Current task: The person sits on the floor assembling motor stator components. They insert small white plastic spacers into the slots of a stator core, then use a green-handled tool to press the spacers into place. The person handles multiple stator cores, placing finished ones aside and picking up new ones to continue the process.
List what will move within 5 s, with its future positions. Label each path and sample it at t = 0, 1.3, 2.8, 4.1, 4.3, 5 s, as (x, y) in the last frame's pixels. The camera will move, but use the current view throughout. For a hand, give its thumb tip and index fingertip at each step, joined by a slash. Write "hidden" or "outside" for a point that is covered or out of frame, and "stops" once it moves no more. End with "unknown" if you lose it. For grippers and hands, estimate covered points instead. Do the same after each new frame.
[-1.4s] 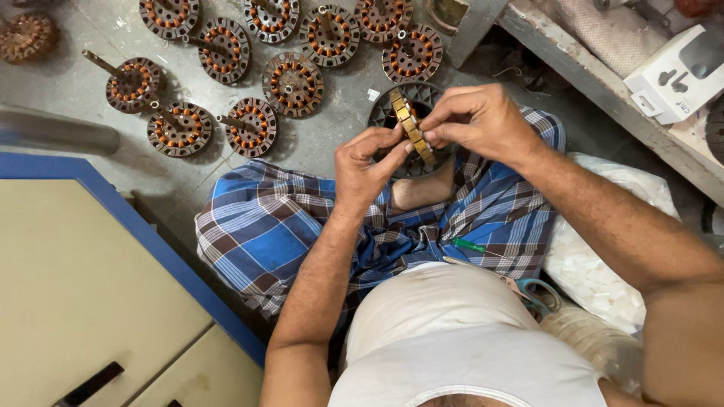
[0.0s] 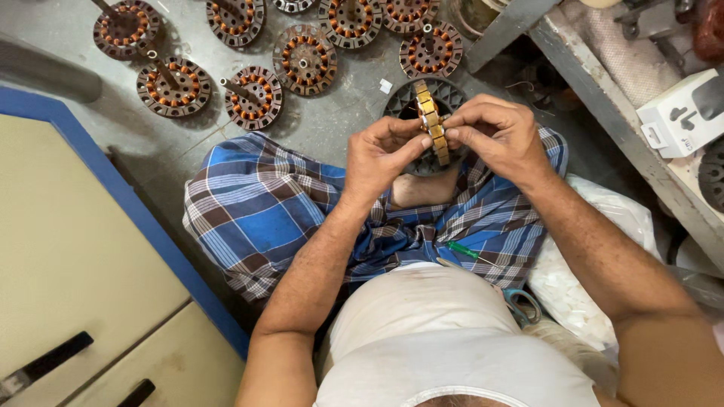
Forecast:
yellow-rimmed copper-wound stator with shaft: (432, 123) (430, 123) (430, 128) (452, 137) (451, 135) (197, 33)
left hand: (425, 140)/(423, 123) (420, 129)/(421, 127) (420, 134)/(417, 129) (473, 191)/(454, 86) (474, 188)/(448, 85) (148, 33)/(191, 14)
right hand: (454, 130)/(450, 124) (450, 127)/(445, 120) (444, 121)/(443, 120) (496, 172)/(507, 168) (499, 171)/(509, 167) (498, 159)/(508, 161)

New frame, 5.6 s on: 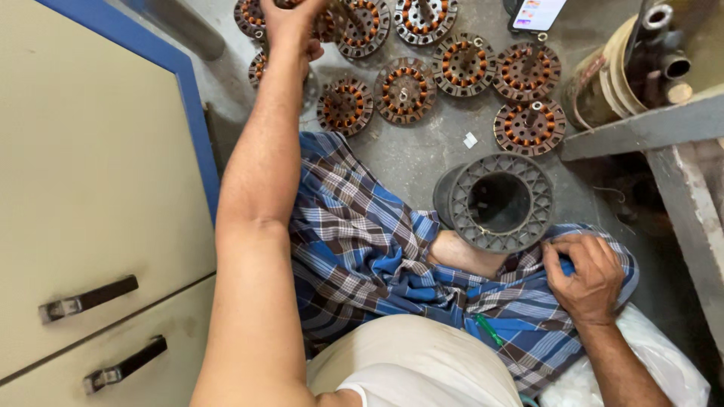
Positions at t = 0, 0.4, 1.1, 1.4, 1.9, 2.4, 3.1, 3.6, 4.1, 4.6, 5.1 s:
yellow-rimmed copper-wound stator with shaft: (317, 16) outside (316, 26) (318, 33) (320, 34) (313, 44) (350, 53) stops
left hand: outside outside (347, 37)/outside (347, 44)/outside (347, 39)/(293, 7) (354, 51)/(310, 16) (338, 21)/outside (445, 307)/(447, 286) (449, 304)/(460, 303) (468, 303)/(475, 305) (472, 294)/(477, 290)
right hand: (546, 244)/(556, 251) (551, 245)/(558, 248) (552, 246)/(557, 244) (551, 243)/(556, 241) (554, 248)/(560, 245) (552, 250)/(558, 247) (580, 262)/(587, 257) (583, 258)/(588, 253) (570, 241)/(580, 253) (559, 242)/(575, 256) (563, 240)/(580, 253)

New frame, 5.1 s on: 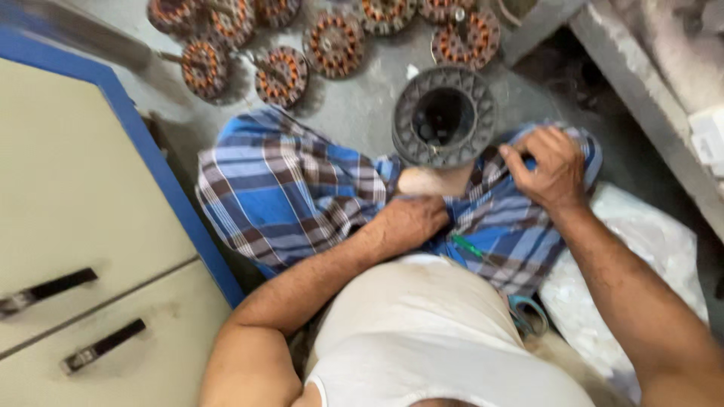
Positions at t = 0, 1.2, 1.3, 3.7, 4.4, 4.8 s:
left hand: (433, 224)/(438, 219) (415, 160)/(413, 149) (410, 147)/(407, 137) (377, 60)/(368, 49) (357, 3)/outside (356, 65)/(412, 29)
right hand: (503, 146)/(521, 154) (494, 186)/(519, 188) (494, 189)/(518, 191) unknown

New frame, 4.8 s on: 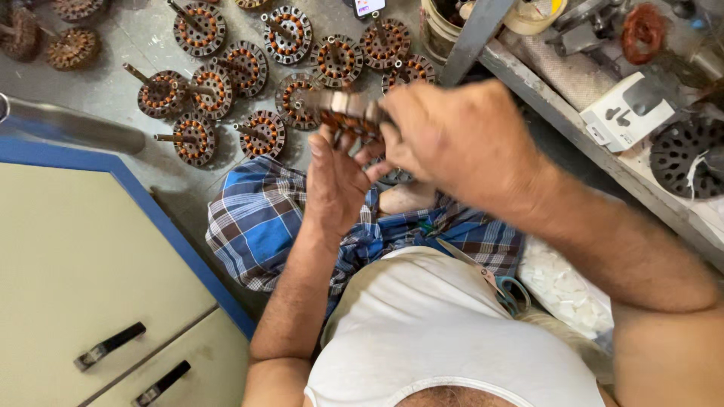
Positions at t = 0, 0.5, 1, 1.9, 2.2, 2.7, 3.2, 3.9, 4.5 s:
silver-rimmed copper-wound stator with white spacers: (348, 115) (380, 167) (388, 167) (390, 162) (387, 159) (393, 154) (391, 155) (397, 161) (405, 158)
left hand: (311, 140)/(350, 102) (384, 196)/(358, 116) (393, 202)/(366, 113) (363, 163)/(359, 140) (377, 180)/(369, 157) (386, 176)/(378, 168) (382, 167)/(380, 166) (387, 142)/(387, 141) (408, 113)/(409, 115)
right hand: (380, 138)/(399, 112) (417, 199)/(419, 182) (416, 172)/(413, 140) (413, 194)/(371, 131) (408, 191)/(365, 130) (405, 179)/(395, 132) (398, 173)/(395, 127) (444, 227)/(439, 215) (494, 293)/(477, 267)

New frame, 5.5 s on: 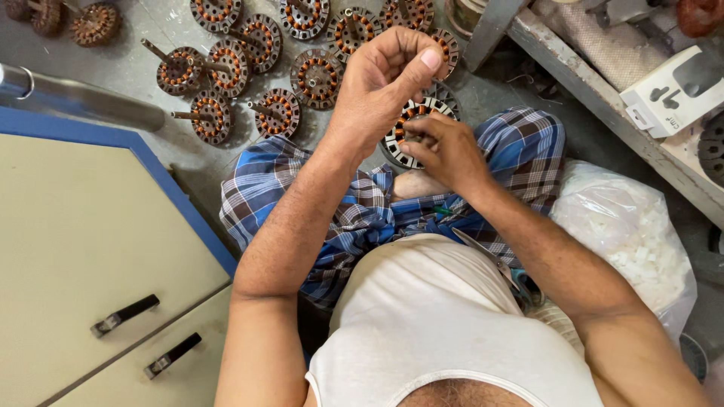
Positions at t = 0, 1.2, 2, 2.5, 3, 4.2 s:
blue-handled scissors: (506, 272) (506, 272) (499, 268) (509, 276) (580, 171) (505, 243)
left hand: (434, 55)/(438, 58) (442, 97)/(447, 83) (454, 76)/(457, 69) (451, 66)/(454, 68) (466, 66)/(470, 69) (463, 61)/(466, 59)
right hand: (403, 147)/(405, 126) (465, 46)/(460, 38) (519, 294)/(509, 276) (524, 309)/(522, 275) (559, 224)/(571, 158) (514, 287)/(495, 257)

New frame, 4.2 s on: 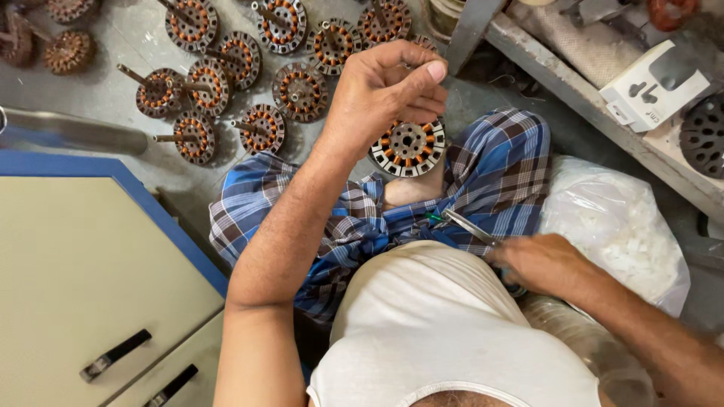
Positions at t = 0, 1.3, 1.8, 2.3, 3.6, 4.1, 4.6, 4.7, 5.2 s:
silver-rimmed copper-wound stator with white spacers: (407, 141) (406, 137) (404, 142) (408, 133) (408, 127) (407, 126) (405, 130) (406, 130) (400, 125)
left hand: (435, 69)/(439, 67) (339, 131)/(330, 134) (386, 158)/(388, 136) (404, 144)/(401, 120) (390, 142)/(386, 120) (393, 142)/(390, 117) (396, 150)/(394, 129) (395, 151)/(394, 130) (392, 143)/(392, 119)
right hand: (508, 284)/(487, 256) (402, 185)/(425, 101) (427, 177)/(421, 117) (441, 133)/(442, 114) (416, 111)/(394, 114) (413, 119)/(403, 111) (422, 119)/(419, 109) (424, 121)/(421, 110) (422, 133)/(426, 121)

